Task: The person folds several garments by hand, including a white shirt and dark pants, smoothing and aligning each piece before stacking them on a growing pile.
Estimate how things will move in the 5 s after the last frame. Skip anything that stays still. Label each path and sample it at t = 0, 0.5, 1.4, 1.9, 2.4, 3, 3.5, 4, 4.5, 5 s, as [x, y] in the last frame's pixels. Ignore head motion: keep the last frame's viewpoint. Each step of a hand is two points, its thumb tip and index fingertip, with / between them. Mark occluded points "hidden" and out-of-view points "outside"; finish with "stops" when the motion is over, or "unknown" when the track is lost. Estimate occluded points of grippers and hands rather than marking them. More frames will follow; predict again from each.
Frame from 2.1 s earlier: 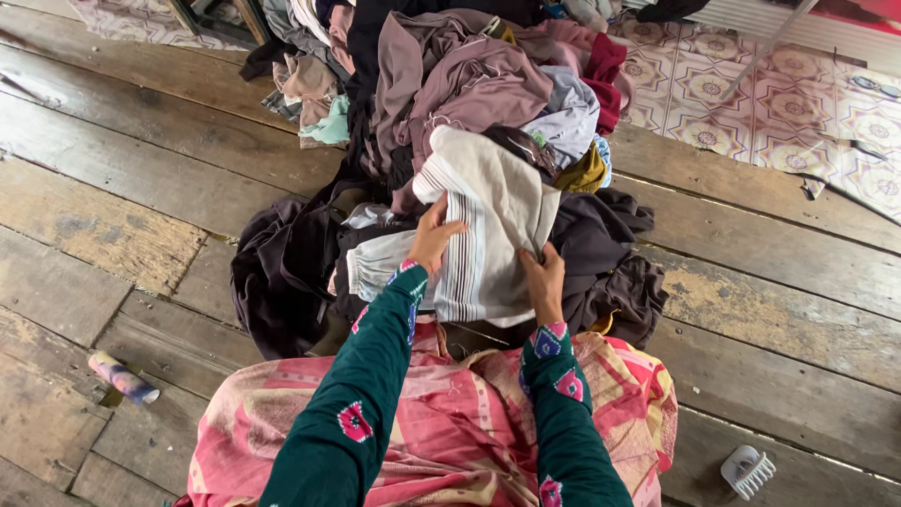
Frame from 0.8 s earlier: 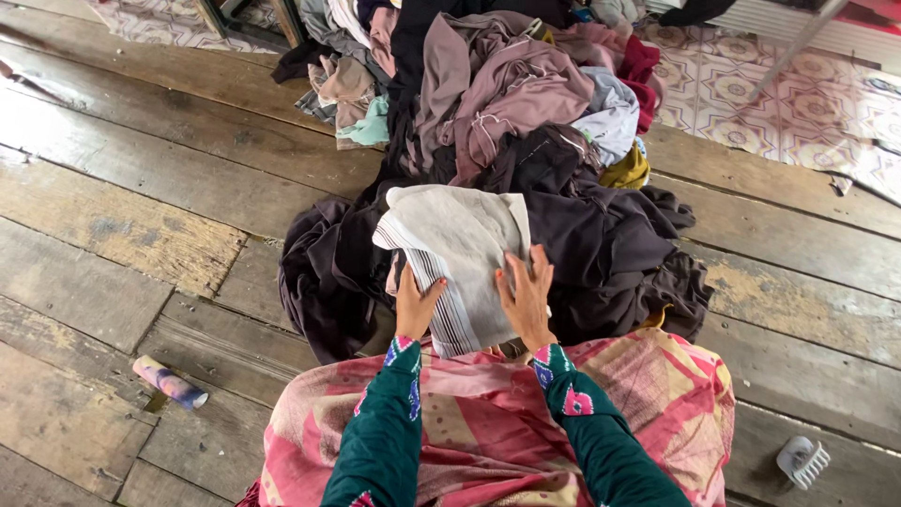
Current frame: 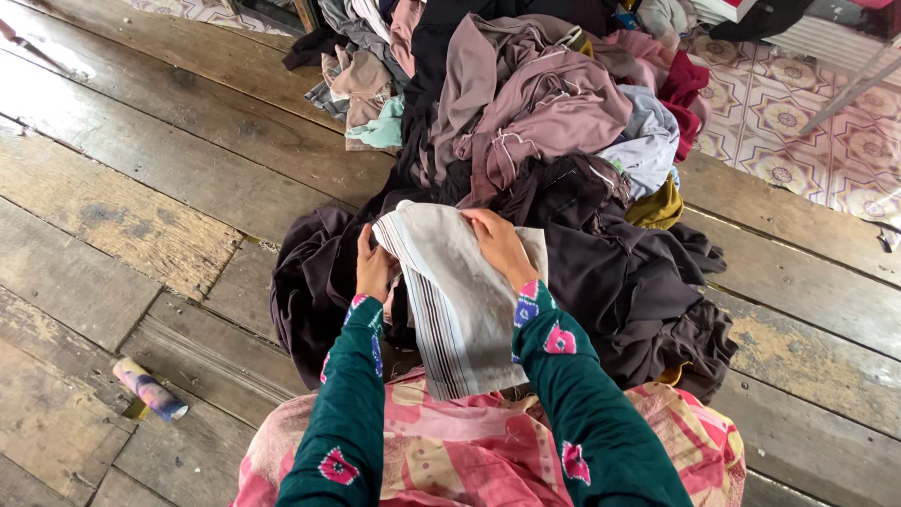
white and beige striped shirt: [458, 296] [465, 293] [473, 291] [478, 297] [478, 296] [479, 306] [480, 299] stops
left hand: [384, 240]/[372, 225] [388, 212]/[392, 213] [472, 269]/[471, 239] [460, 350]/[458, 317] [442, 357]/[420, 345] [451, 409]/[443, 375] [447, 409]/[443, 402] [461, 419]/[456, 411] [459, 421]/[451, 412] [480, 326]/[458, 290]
right hand: [475, 221]/[465, 212] [463, 225]/[481, 218] [479, 282]/[480, 253] [522, 330]/[526, 302] [533, 344]/[551, 328] [492, 345]/[503, 316] [466, 342]/[477, 304] [457, 340]/[476, 303] [462, 341]/[475, 304] [485, 345]/[485, 307]

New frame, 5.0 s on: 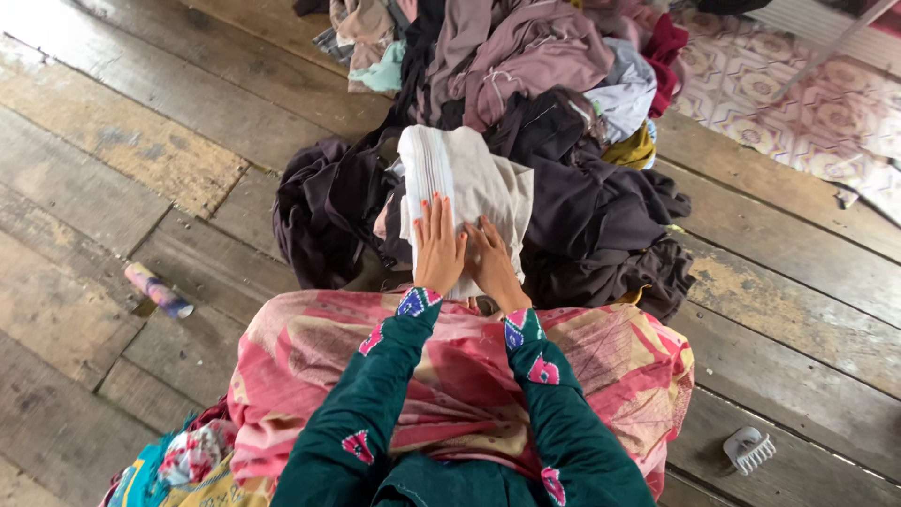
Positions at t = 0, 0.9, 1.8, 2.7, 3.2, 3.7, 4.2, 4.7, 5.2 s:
white and beige striped shirt: [465, 208] [461, 205] [448, 214] [459, 212] [465, 216] [466, 217] [464, 211] [470, 210] [466, 174]
left hand: [462, 233]/[444, 198] [476, 187]/[468, 193] [416, 194]/[403, 194] [451, 226]/[449, 190] [439, 259]/[447, 226] [411, 268]/[444, 248] [423, 223]/[431, 210] [413, 218]/[430, 203] [402, 183]/[398, 189]
right hand: [467, 257]/[469, 222] [485, 216]/[482, 202] [471, 162]/[475, 162] [454, 223]/[460, 194] [490, 249]/[500, 220] [496, 245]/[490, 223] [495, 274]/[508, 224] [509, 245]/[511, 219] [516, 177]/[522, 180]

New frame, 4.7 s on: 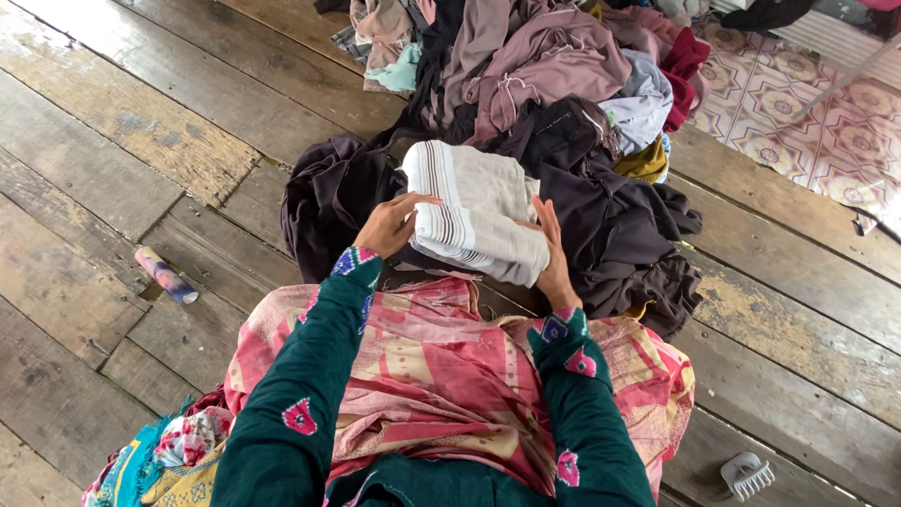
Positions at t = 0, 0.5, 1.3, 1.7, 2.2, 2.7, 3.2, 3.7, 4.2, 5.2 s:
white and beige striped shirt: [474, 211] [472, 175] [460, 172] [463, 165] [488, 149] [472, 208] [455, 218] [450, 198] [452, 213] [453, 210]
left hand: [416, 217]/[434, 202] [408, 182]/[403, 187] [407, 195]/[402, 200] [415, 186]/[411, 188] [415, 186]/[402, 183] [434, 223]/[425, 193] [443, 220]/[440, 191] [441, 200]/[438, 172] [451, 206]/[438, 184] [445, 198]/[439, 173]
right hand: [513, 249]/[516, 222] [523, 180]/[529, 183] [528, 190]/[527, 207] [509, 172]/[519, 182] [543, 191]/[549, 188] [513, 234]/[540, 207] [461, 222]/[471, 194] [458, 204]/[470, 176] [460, 212]/[469, 185] [454, 200]/[466, 175]

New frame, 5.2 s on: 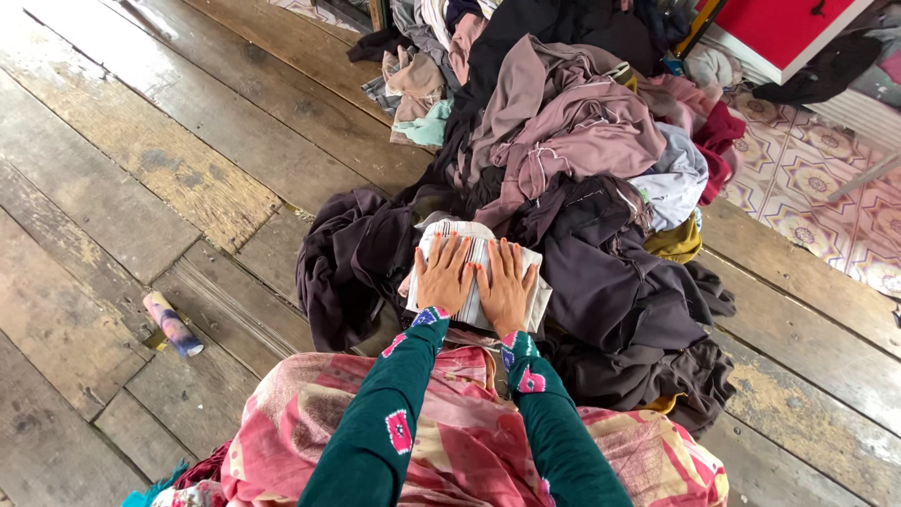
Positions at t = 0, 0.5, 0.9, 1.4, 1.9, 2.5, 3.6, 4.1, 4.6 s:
left hand: [470, 265]/[466, 239] [471, 271]/[467, 244] [469, 280]/[468, 249] [463, 283]/[460, 253] [459, 285]/[457, 256] [457, 298]/[457, 270] [572, 343]/[587, 320] [560, 338]/[573, 317] [568, 333]/[583, 302]
right hand: [479, 268]/[493, 242] [488, 285]/[503, 258] [491, 271]/[506, 247] [472, 275]/[479, 250] [470, 277]/[476, 251] [475, 278]/[483, 251] [590, 345]/[615, 320] [600, 353]/[633, 334] [610, 316]/[617, 303]

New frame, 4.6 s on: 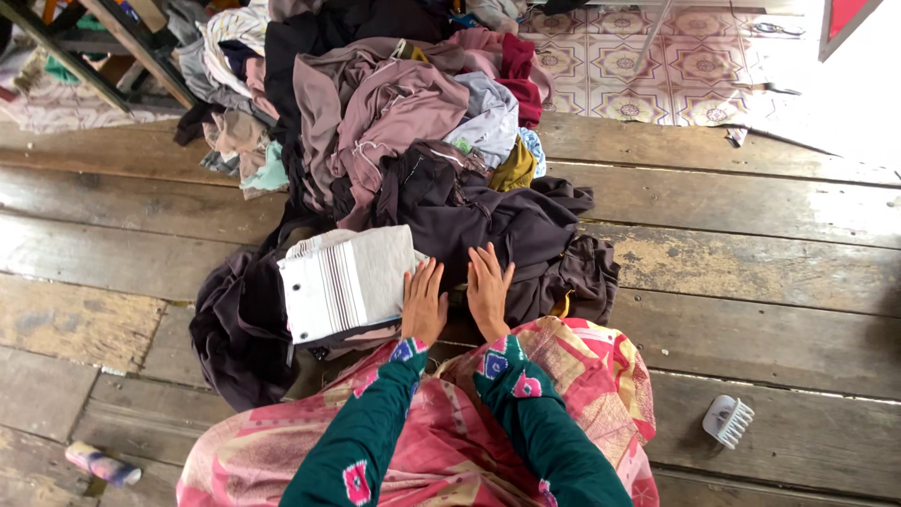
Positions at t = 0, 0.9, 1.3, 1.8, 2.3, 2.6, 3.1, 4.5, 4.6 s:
dark purple-gray pants: [490, 228] [485, 243] [487, 272] [477, 279] [470, 289] [461, 287] [442, 222] [416, 270] [418, 264]
left hand: [443, 296]/[438, 264] [456, 278]/[466, 264] [475, 268]/[445, 238] [474, 310]/[467, 295] [451, 268]/[439, 239] [443, 276]/[436, 245] [353, 183]/[327, 155] [335, 260]/[331, 249] [317, 250]/[313, 237]
right hand: [470, 264]/[471, 250] [507, 262]/[507, 238] [506, 309]/[505, 300] [484, 263]/[502, 258] [485, 247]/[471, 228] [474, 258]/[463, 226] [511, 194]/[528, 166] [457, 238]/[460, 229] [466, 225]/[473, 217]

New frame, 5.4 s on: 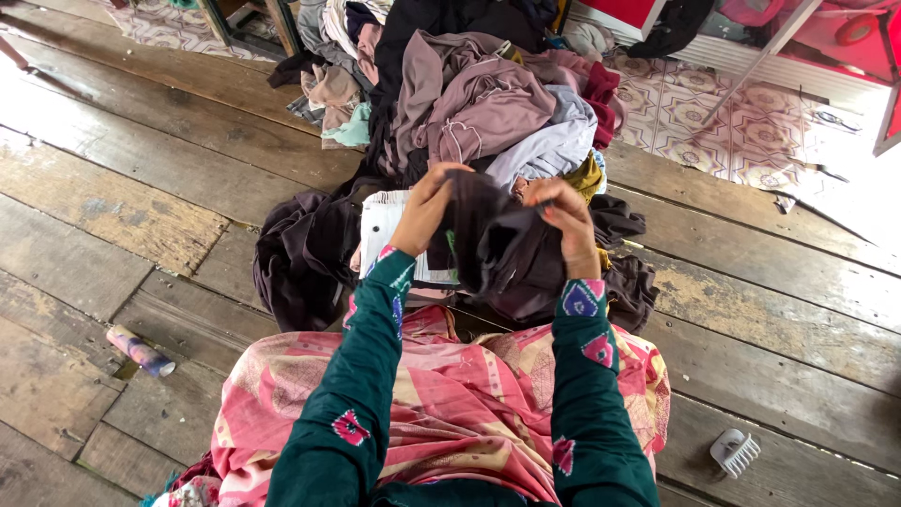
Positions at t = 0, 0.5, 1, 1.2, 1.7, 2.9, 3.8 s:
dark purple-gray pants: [504, 242] [506, 239] [536, 208] [544, 205] [601, 195] [497, 206] [440, 216]
left hand: [453, 183]/[467, 174] [505, 199]/[517, 154] [450, 201]/[465, 204] [494, 235]/[491, 255] [515, 202]/[530, 221] [423, 207]/[433, 217] [375, 235]/[364, 205]
right hand: [539, 208]/[534, 200] [508, 208]/[518, 158] [560, 144]/[571, 135] [581, 144]/[593, 133] [681, 150]/[695, 139] [489, 222]/[492, 191] [453, 269]/[458, 227]

